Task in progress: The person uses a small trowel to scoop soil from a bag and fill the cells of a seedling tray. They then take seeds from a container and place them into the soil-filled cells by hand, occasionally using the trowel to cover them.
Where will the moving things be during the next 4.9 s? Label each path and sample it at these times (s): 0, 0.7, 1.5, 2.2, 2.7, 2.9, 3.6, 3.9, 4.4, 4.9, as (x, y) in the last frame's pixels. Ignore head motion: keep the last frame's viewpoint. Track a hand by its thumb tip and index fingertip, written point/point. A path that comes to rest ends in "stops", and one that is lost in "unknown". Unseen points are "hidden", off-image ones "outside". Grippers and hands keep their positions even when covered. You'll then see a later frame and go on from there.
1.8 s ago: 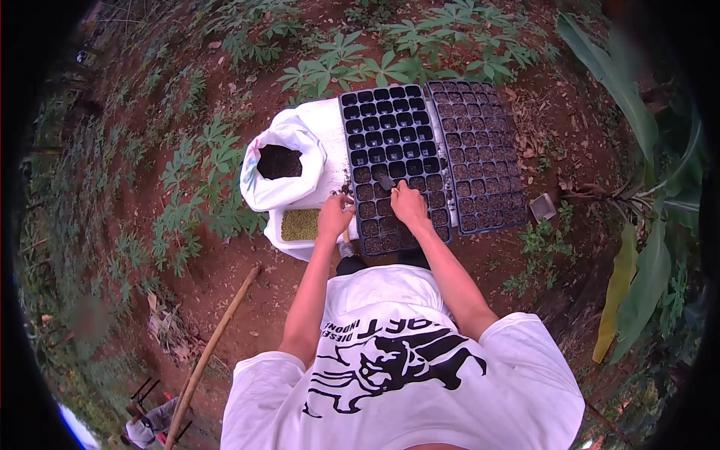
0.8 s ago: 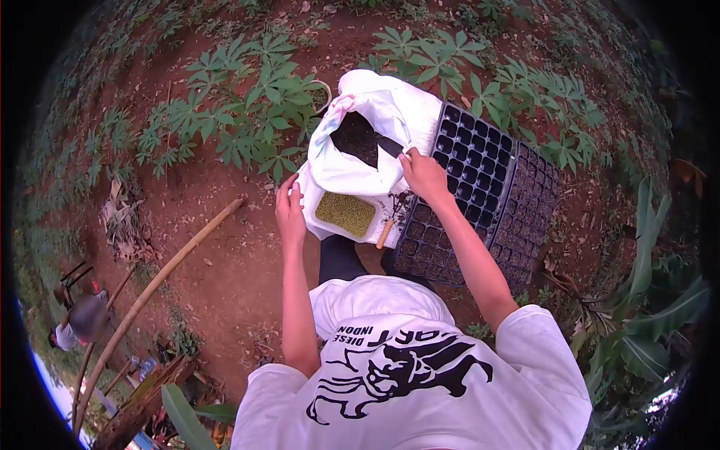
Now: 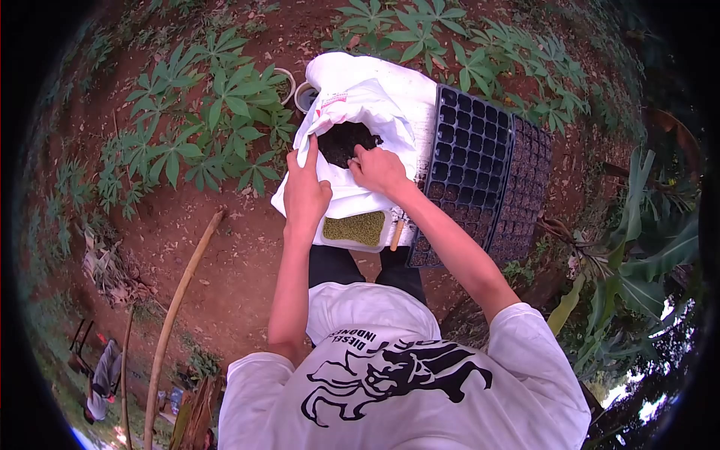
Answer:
small trowel with wooden handle: (353, 161) (372, 161) (378, 161) (408, 165) (473, 207) (479, 219) (482, 215) (473, 212) (473, 215) (464, 214)
left hand: (318, 186)/(311, 138) (335, 179)/(321, 132) (334, 182)/(341, 134) (358, 188)/(359, 171) (418, 187)/(404, 188) (442, 217)/(436, 211) (440, 226)/(443, 205) (440, 225)/(447, 202) (436, 222)/(448, 197) (433, 224)/(439, 198)
right hand: (353, 163)/(363, 159) (362, 167)/(374, 165) (379, 172)/(385, 165) (409, 176)/(413, 166) (473, 216)/(473, 212) (480, 229)/(482, 224) (485, 224)/(486, 216) (477, 220)/(477, 214) (478, 223)/(479, 215) (468, 217)/(466, 221)

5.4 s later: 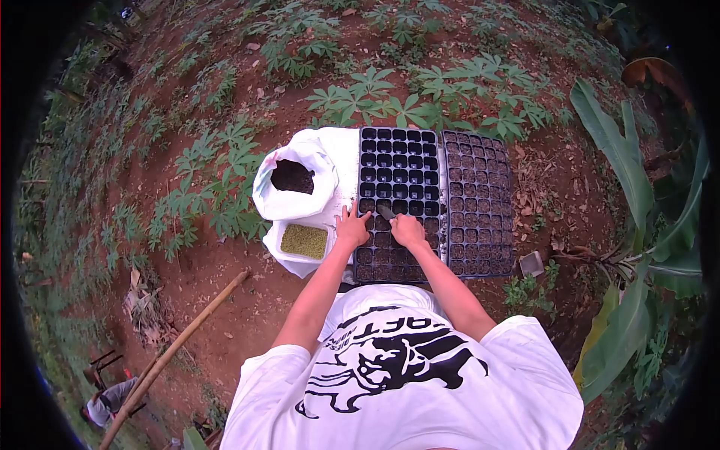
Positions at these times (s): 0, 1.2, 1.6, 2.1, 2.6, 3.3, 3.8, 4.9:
small trowel with wooden handle: (389, 216) hidden (297, 177) (293, 175) (292, 174) (298, 177) (310, 173) (417, 213)
left hand: (366, 234)/(370, 213) (268, 205)/(252, 181) (268, 199)/(253, 179) (265, 192)/(252, 175) (265, 191)/(254, 174) (265, 184)/(252, 174) (271, 179)/(257, 175) (392, 219)/(388, 196)
right hand: (392, 220)/(397, 222) (300, 176)/(305, 175) (293, 179)/(302, 180) (290, 176)/(298, 176) (290, 175)/(299, 176) (301, 177)/(309, 179) (312, 173)/(321, 176) (421, 219)/(427, 215)

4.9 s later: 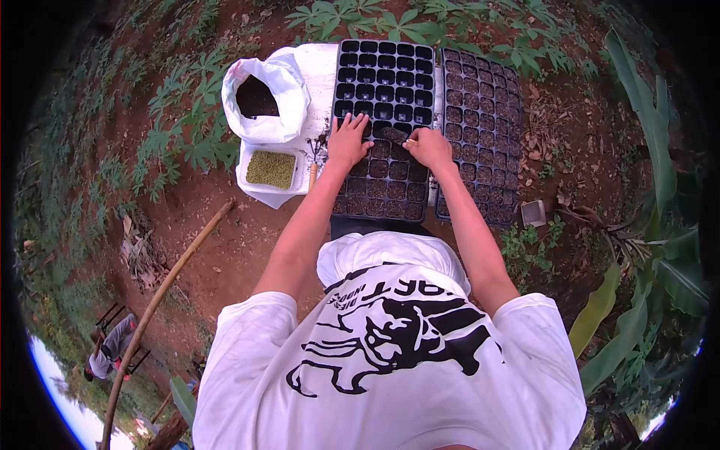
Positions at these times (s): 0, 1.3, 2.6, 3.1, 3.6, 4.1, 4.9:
small trowel with wooden handle: (402, 138) (402, 138) (250, 109) (251, 99) (253, 92) (258, 88) (357, 129)
left hand: (371, 144)/(367, 116) (368, 148)/(362, 120) (217, 122)/(224, 126) (219, 125)/(226, 129) (223, 124)/(230, 129) (220, 121)/(227, 126) (261, 121)/(254, 108)
right hand: (406, 145)/(414, 141) (421, 139)/(425, 137) (247, 110)/(254, 107) (250, 102)/(260, 101) (250, 96)/(261, 94) (257, 90)/(269, 88) (355, 130)/(367, 133)

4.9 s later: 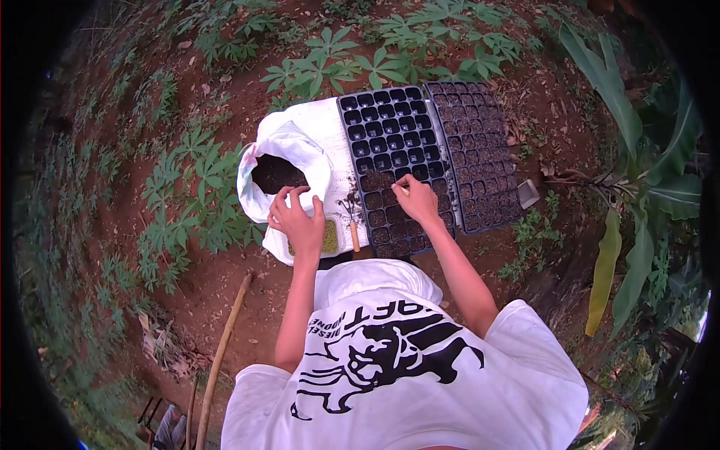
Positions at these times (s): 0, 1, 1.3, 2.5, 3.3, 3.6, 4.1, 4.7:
left hand: (316, 201)/(305, 191) (387, 230)/(366, 214) (387, 228)/(365, 214) (390, 229)/(365, 215) (382, 229)/(365, 217) (373, 227)/(365, 216) (357, 225)/(356, 215) (360, 218)/(362, 210)
right hand: (394, 187)/(402, 185) (403, 189)/(405, 183) (399, 187)/(401, 181) (406, 185)/(407, 180) (406, 195)/(410, 189) (395, 201)/(400, 196) (384, 202)/(392, 197) (394, 199)/(401, 193)

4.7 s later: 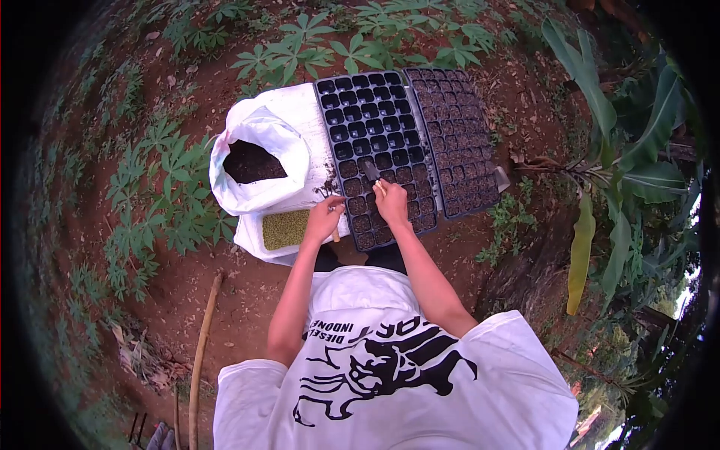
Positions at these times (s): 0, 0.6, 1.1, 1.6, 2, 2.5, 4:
small trowel with wooden handle: (375, 178) (379, 178) (339, 141) (293, 159) (262, 173) hidden (285, 159)
left hand: (341, 205)/(343, 198) (364, 207)/(363, 203) (246, 225)/(237, 228) (221, 200)/(214, 195) (220, 200)/(212, 189) (222, 205)/(214, 195) (248, 208)/(218, 201)
right hand: (376, 185)/(382, 178) (385, 185)/(385, 179) (348, 142)/(351, 141) (241, 144)/(244, 140) (261, 175)/(262, 172) (261, 182)/(267, 177) (292, 159)/(298, 156)

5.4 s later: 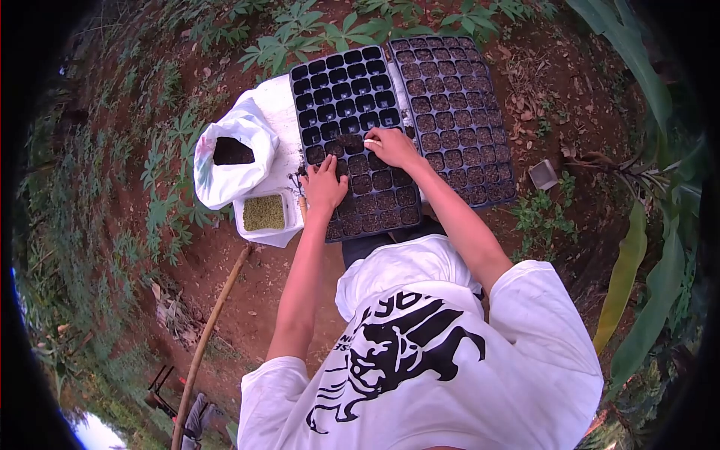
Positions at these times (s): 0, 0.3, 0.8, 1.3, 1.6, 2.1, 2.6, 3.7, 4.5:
small trowel with wooden handle: (362, 142) (357, 141) (353, 142) (352, 143) (355, 143) (369, 156) (352, 155) (334, 163) (334, 160)
left hand: (342, 178)/(332, 157) (342, 182)/(329, 159) (343, 186)/(326, 161) (343, 186)/(326, 160) (341, 187)/(325, 160) (340, 189)/(324, 161) (334, 180)/(326, 156) (323, 179)/(321, 160) (324, 185)/(323, 165)
right hand: (367, 145)/(370, 138) (361, 145)/(364, 138) (357, 145)/(360, 138) (357, 147)/(358, 139) (359, 148)/(359, 140) (374, 164)/(378, 154) (351, 162)/(359, 156) (338, 171)/(346, 170) (340, 168)/(346, 166)

